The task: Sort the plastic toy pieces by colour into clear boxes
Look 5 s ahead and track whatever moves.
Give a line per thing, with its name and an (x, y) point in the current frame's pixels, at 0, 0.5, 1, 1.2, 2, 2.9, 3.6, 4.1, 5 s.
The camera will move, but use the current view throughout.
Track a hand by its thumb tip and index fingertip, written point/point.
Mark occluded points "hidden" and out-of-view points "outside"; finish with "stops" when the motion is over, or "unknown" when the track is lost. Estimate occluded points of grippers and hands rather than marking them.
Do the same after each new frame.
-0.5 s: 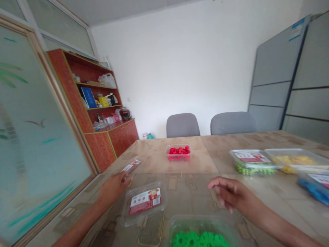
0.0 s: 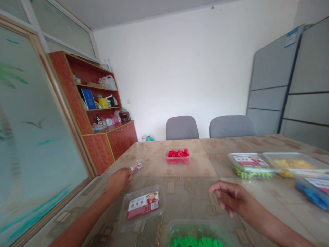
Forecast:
clear lid with maroon and white label: (135, 168) (136, 169) (195, 243) (202, 246) outside (201, 246) (198, 224) (203, 221) (192, 219)
clear box of dark green pieces: (198, 239) (198, 239) (198, 239) (198, 239) outside outside (201, 240) (205, 241) (195, 241)
left hand: (132, 176)/(130, 179) (140, 177)/(138, 164) outside/(192, 224) outside/(194, 228) (169, 217)/(169, 210) (176, 220)/(184, 224) (179, 197)/(185, 200) outside/(202, 214) outside/(185, 201)
right hand: (212, 191)/(210, 195) (213, 191)/(212, 196) (219, 201)/(224, 223) (221, 219)/(227, 246) (216, 217)/(220, 237) (212, 211)/(214, 228) (219, 197)/(212, 205) (221, 229)/(207, 213) (211, 244)/(194, 221)

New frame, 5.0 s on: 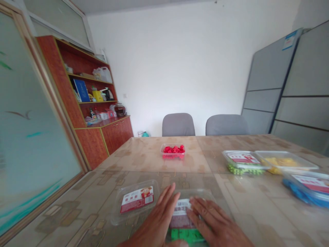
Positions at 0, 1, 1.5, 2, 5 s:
clear lid with red and white label: (137, 201) (137, 201) (137, 201) (137, 201) (152, 211)
clear lid with maroon and white label: (185, 213) hidden hidden outside outside
clear box of dark green pieces: (187, 233) hidden hidden outside outside
left hand: outside/(179, 195) (173, 206)/(182, 186) (170, 205)/(179, 187) (170, 207)/(179, 189) (143, 225)/(152, 189)

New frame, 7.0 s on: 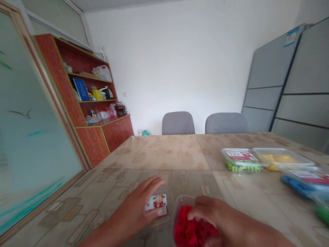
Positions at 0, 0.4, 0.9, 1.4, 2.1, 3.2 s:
clear lid with red and white label: (156, 207) (150, 211) (148, 218) (164, 210) (211, 226) (204, 229)
clear box of red pieces: (195, 225) (199, 224) (206, 228) (206, 228) (206, 228) (204, 238)
left hand: (158, 215)/(164, 185) (140, 232)/(155, 187) outside/(155, 196) (151, 246)/(166, 182) (183, 222)/(187, 188) (180, 204)/(180, 205)
right hand: outside/(190, 229) (222, 237)/(206, 225) (215, 204)/(211, 206) (208, 186)/(202, 187) (225, 203)/(226, 212) (217, 199)/(217, 209)

